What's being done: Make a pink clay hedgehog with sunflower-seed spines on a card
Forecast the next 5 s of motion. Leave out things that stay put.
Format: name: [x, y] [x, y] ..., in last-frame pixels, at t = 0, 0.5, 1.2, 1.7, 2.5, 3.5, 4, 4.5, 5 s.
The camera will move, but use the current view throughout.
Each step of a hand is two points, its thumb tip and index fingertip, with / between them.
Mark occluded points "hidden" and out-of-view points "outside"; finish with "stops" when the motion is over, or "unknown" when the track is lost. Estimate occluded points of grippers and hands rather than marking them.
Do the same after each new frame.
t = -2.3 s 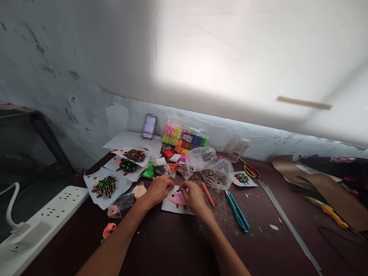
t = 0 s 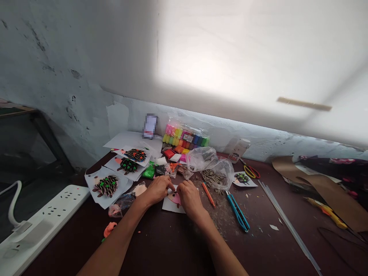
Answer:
right hand: [178, 188]/[177, 193] [191, 182]/[189, 183] [206, 182]/[207, 178] [205, 182]/[205, 176] [203, 180]/[199, 176] [184, 189]/[181, 190] [182, 191]/[178, 194] stops

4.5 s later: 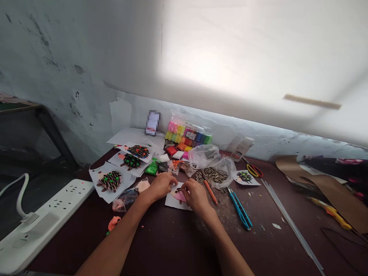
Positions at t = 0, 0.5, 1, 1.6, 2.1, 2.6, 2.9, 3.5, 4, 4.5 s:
right hand: [185, 188]/[181, 191] [184, 188]/[182, 192] [189, 183]/[188, 185] [197, 180]/[195, 179] [183, 190]/[182, 192] stops

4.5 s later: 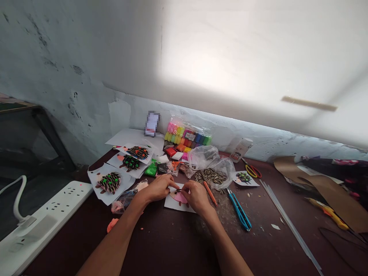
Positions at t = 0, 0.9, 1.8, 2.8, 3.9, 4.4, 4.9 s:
left hand: [166, 189]/[180, 189] [175, 187]/[177, 189] [175, 187]/[177, 189] [175, 186]/[177, 189] [173, 187]/[176, 188] [169, 185]/[175, 185] [170, 185]/[175, 184]
right hand: [184, 191]/[181, 193] [185, 190]/[182, 192] [184, 187]/[182, 189] [182, 186]/[180, 188] [185, 189]/[183, 189] [199, 182]/[195, 180] [198, 179]/[195, 180]

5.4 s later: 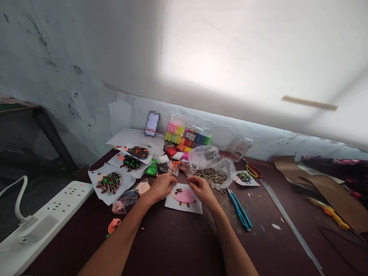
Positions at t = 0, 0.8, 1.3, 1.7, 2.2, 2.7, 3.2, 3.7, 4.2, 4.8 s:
striped sunflower seed: [187, 181] [188, 182] [187, 185] [185, 186] [183, 188] stops
right hand: [190, 183]/[186, 182] [190, 183]/[186, 182] [190, 185]/[185, 185] [188, 186]/[185, 187] [187, 188]/[183, 189] [186, 188]/[183, 190] [186, 186]/[181, 190] [193, 181]/[190, 183] [201, 181]/[199, 182] [192, 184]/[188, 183]

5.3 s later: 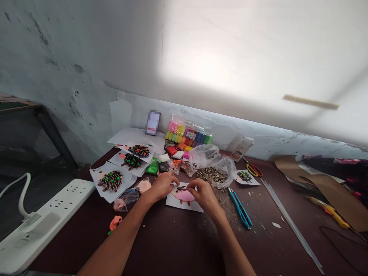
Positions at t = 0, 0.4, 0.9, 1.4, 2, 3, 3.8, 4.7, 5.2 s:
right hand: [189, 188]/[186, 190] [187, 190]/[184, 192] [187, 190]/[183, 192] [187, 191]/[183, 193] [206, 183]/[202, 183] [207, 182]/[206, 183] [185, 190]/[183, 193] stops

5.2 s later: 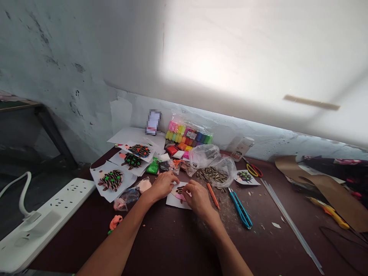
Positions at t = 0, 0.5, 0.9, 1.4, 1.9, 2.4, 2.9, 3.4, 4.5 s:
striped sunflower seed: hidden hidden hidden [198, 174] [184, 188] [179, 191] stops
right hand: [184, 191]/[183, 194] [202, 180]/[199, 179] [197, 179]/[196, 178] [202, 179]/[197, 176] [184, 188]/[185, 190] [183, 191]/[180, 194] [182, 191]/[180, 194] [182, 191]/[181, 195] [205, 179]/[202, 178]

